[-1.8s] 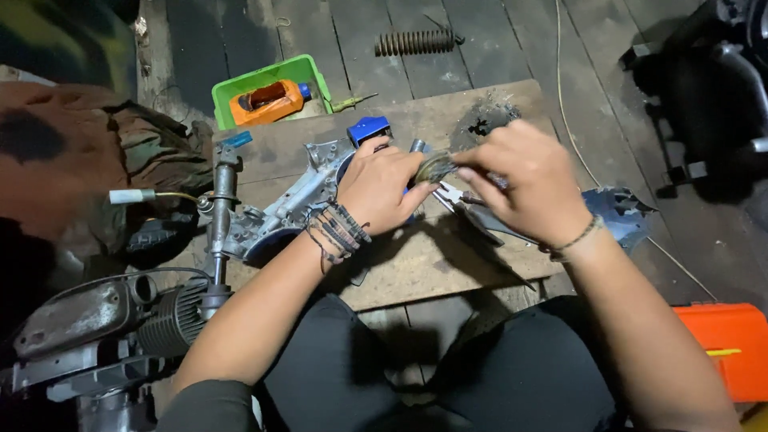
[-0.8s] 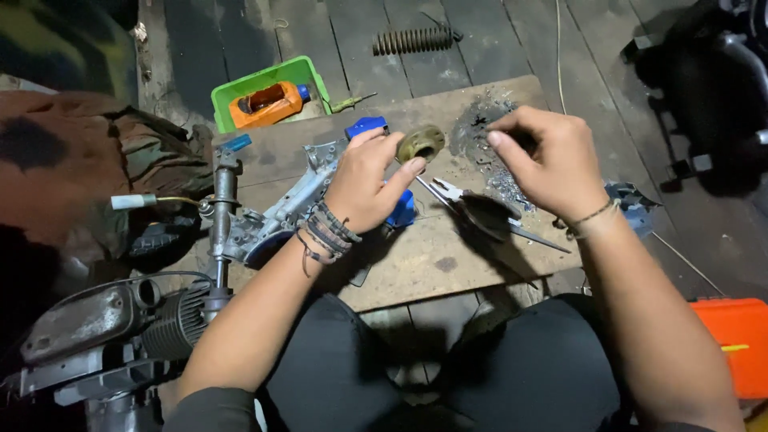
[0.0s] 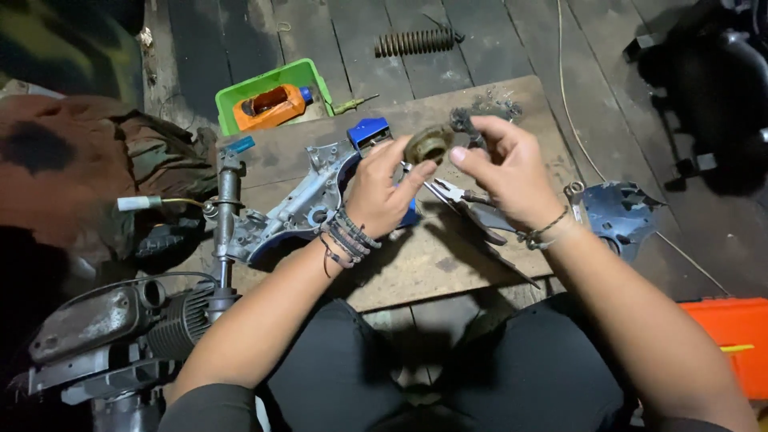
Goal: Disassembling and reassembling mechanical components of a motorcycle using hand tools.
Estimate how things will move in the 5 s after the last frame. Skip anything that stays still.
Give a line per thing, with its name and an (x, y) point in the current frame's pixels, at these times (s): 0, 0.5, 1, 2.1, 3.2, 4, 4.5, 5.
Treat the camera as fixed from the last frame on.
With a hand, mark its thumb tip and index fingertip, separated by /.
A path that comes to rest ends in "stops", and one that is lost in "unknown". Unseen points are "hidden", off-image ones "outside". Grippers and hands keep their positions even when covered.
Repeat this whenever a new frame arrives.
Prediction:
round olive-yellow pulley wheel: (428, 145) (431, 161) (421, 154) (420, 160) (416, 159) (417, 153) (416, 140) (430, 156)
gray steel wool wad: (467, 127) (468, 134) hidden (444, 161) (476, 130) (491, 120) (501, 135) (462, 139)
left hand: (431, 164)/(429, 145) (436, 174)/(436, 162) (424, 170)/(421, 151) (426, 176)/(423, 152) (417, 176)/(415, 154) (420, 171)/(415, 150) (420, 153)/(424, 133) (435, 170)/(437, 153)
right hand: (452, 158)/(457, 127) (459, 158)/(464, 133) (491, 142)/(499, 141) (453, 160)/(465, 168) (472, 149)/(478, 152) (482, 140)/(488, 136) (482, 126)/(477, 123) (451, 153)/(450, 143)

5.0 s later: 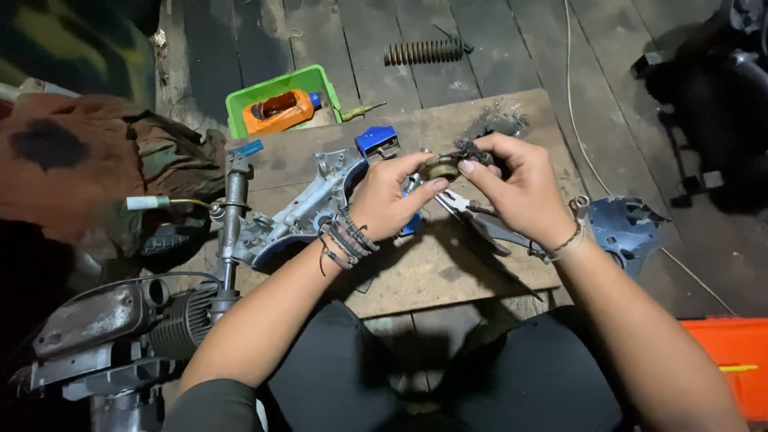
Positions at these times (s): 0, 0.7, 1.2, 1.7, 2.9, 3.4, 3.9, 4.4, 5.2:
round olive-yellow pulley wheel: (440, 167) (431, 165) (421, 154) (427, 153) (431, 164) (428, 168) (437, 178) (442, 184) (438, 166)
gray steel wool wad: (473, 151) (446, 163) (496, 152) (496, 148) hidden (468, 159) (494, 148) (519, 138) (485, 138)
left hand: (445, 181)/(447, 164) (439, 178)/(431, 159) (426, 168)/(423, 151) (430, 165)/(431, 146) (432, 163)/(436, 158) (434, 168)/(435, 165) (441, 189)/(440, 177) (443, 196)/(439, 189) (446, 178)/(440, 193)
right hand: (461, 164)/(460, 155) (455, 166)/(458, 163) (488, 152)/(497, 146) (490, 152)/(493, 146) (501, 151)/(511, 149) (479, 169)/(484, 162) (486, 156)/(496, 153) (507, 145)/(515, 137) (471, 152)/(476, 142)

